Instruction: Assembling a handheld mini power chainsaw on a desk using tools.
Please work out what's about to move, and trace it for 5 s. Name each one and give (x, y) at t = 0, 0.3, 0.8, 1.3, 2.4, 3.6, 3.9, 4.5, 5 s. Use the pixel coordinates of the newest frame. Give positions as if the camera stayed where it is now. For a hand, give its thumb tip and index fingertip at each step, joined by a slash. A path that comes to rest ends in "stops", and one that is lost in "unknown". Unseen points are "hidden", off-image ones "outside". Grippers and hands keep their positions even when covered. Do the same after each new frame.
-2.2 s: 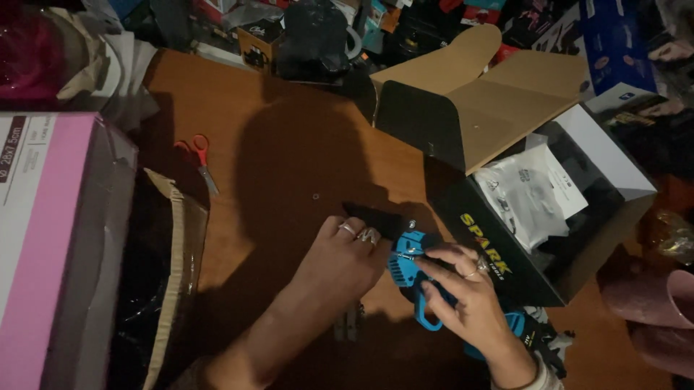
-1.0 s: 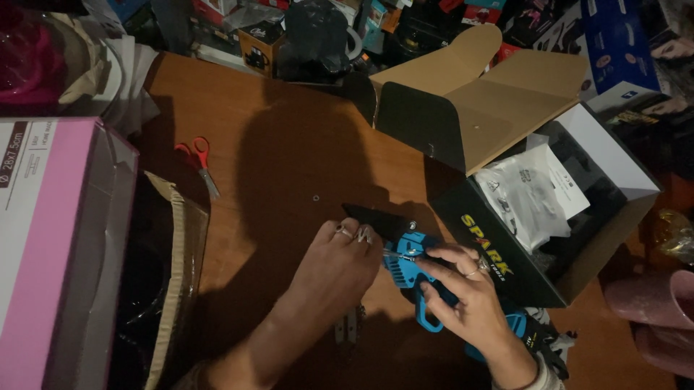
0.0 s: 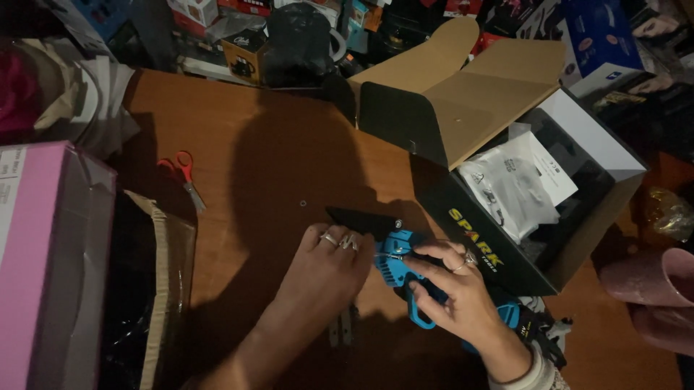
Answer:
black-handled screwdriver: (380, 255) (373, 253) (376, 255) (378, 255) (375, 258) (338, 234) (323, 221) hidden hidden
small silver wrench: hidden hidden hidden hidden hidden (338, 220) (308, 189) (314, 243) (318, 279)
left hand: (361, 257)/(362, 241) (354, 252)/(353, 233) (355, 261)/(356, 248) (355, 259)/(356, 243) (352, 263)/(357, 240) (313, 220)/(305, 219) (307, 205)/(289, 208) (277, 232)/(273, 232) (287, 257)/(292, 249)

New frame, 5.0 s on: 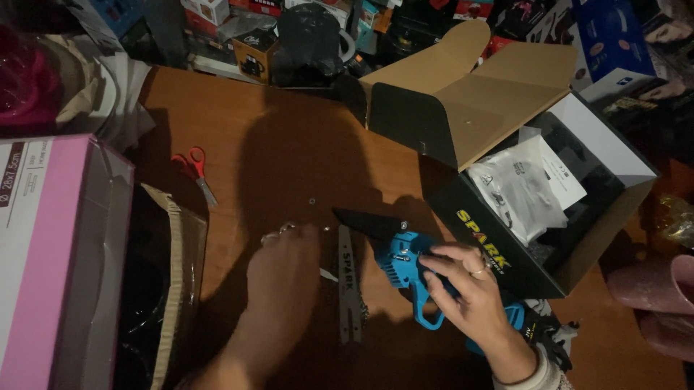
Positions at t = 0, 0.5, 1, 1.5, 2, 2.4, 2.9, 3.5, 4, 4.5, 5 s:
black-handled screwdriver: hidden (470, 321) (472, 254) (461, 245) (462, 249) (461, 248) (471, 249) (471, 251) (463, 250) (476, 247) (458, 253)
small silver wrench: (327, 275) (300, 245) stops
left hand: (297, 253)/(301, 246) (418, 286)/(423, 289) (389, 273)/(399, 237) (391, 261)/(400, 223) stops
right hand: (426, 278)/(424, 261) (444, 313)/(444, 302) (471, 247)/(465, 251) (466, 235)/(453, 240) (461, 240)/(452, 244) (459, 242)/(451, 245) (476, 239)/(471, 241) (477, 241)/(464, 243) (463, 244)/(459, 244) (483, 239)/(467, 243) (454, 251)/(447, 250)

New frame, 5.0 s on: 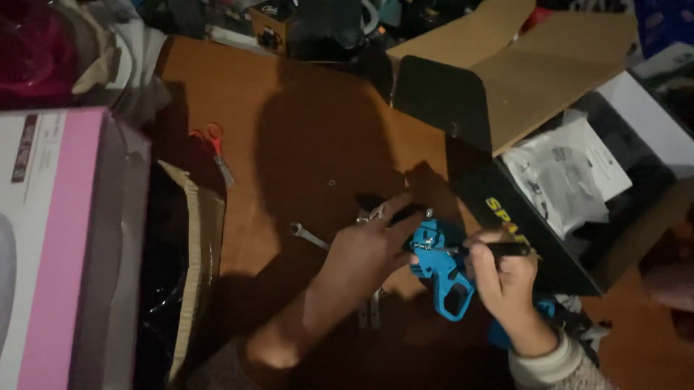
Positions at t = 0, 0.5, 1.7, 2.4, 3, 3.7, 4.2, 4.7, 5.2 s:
left hand: (404, 259)/(420, 216) (405, 236)/(416, 214) (405, 246)/(414, 220) (406, 245)/(414, 222) (405, 246)/(414, 223) (405, 244)/(412, 222) (406, 245)/(413, 224) (408, 243)/(416, 221) (414, 237)/(416, 230)
right hand: (478, 247)/(469, 246) (489, 246)/(492, 243) (497, 238)/(491, 242) (503, 236)/(493, 241) (494, 247)/(487, 247) (501, 248)/(491, 246) (501, 247)/(493, 246) (498, 245)/(492, 247) (491, 249)/(486, 245)

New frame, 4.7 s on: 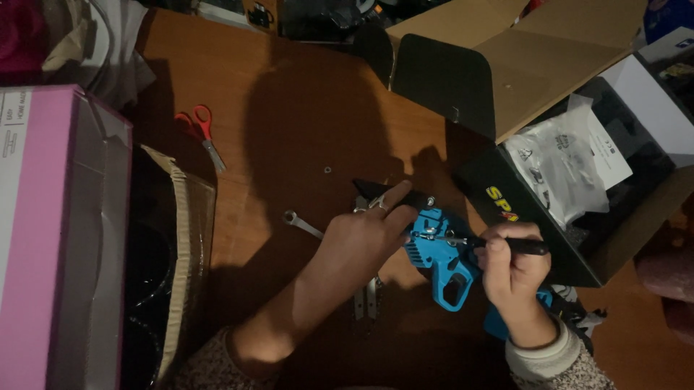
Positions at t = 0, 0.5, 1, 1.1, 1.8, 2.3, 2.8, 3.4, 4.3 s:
left hand: (405, 232)/(414, 209) (412, 227)/(414, 220) (406, 224)/(419, 218) (402, 229)/(420, 219) (398, 223)/(422, 220) (404, 230)/(421, 224) (407, 227)/(417, 226) stops

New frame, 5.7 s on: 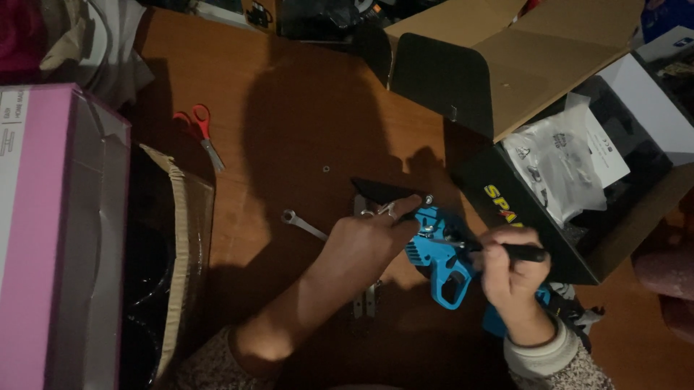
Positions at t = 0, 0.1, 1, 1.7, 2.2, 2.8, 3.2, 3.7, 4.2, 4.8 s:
right hand: (492, 240)/(491, 238) (491, 239)/(487, 239) (491, 235)/(482, 233) (489, 228)/(481, 231) (488, 231)/(481, 233) (497, 231)/(488, 233) (495, 228)/(484, 232) (502, 228)/(489, 233) (489, 231)/(482, 231) (488, 230)/(483, 232)

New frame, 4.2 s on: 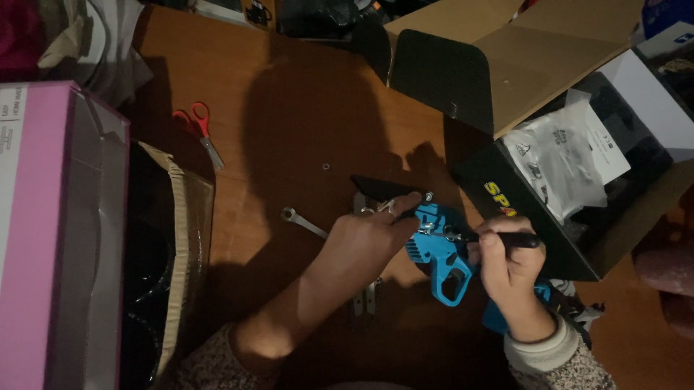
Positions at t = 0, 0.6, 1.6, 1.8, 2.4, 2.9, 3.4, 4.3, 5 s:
black-handled screwdriver: (488, 238) (488, 238) (402, 220) (380, 218) (369, 227) (367, 221) stops
left hand: (404, 223)/(421, 222) (402, 225)/(418, 221) (392, 245)/(399, 207) (377, 236)/(374, 210) (371, 235)/(368, 223) (365, 230)/(369, 217) (370, 228)/(369, 215) (369, 217)/(365, 214) (371, 226)/(369, 215)
right hand: (488, 229)/(482, 229) (488, 228)/(483, 230) (450, 241)/(453, 226) (434, 245)/(437, 228) (430, 233)/(427, 230) stops

